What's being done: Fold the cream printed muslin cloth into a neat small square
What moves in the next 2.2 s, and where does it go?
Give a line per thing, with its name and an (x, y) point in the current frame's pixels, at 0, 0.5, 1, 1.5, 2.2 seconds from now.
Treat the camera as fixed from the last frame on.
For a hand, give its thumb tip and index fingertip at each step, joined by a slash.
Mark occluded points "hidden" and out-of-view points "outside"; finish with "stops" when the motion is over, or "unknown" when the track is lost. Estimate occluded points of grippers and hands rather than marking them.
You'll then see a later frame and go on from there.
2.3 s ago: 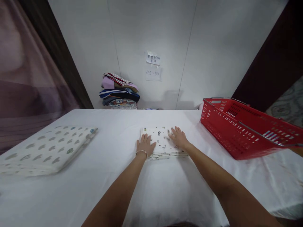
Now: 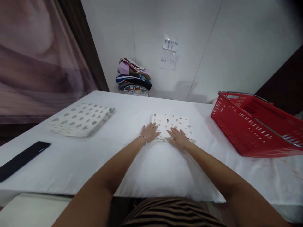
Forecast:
left hand: (160, 131)/(159, 126) (148, 129)/(149, 128) (150, 138)/(149, 137) stops
right hand: (168, 138)/(168, 131) (165, 137)/(164, 132) (152, 136)/(152, 137) stops

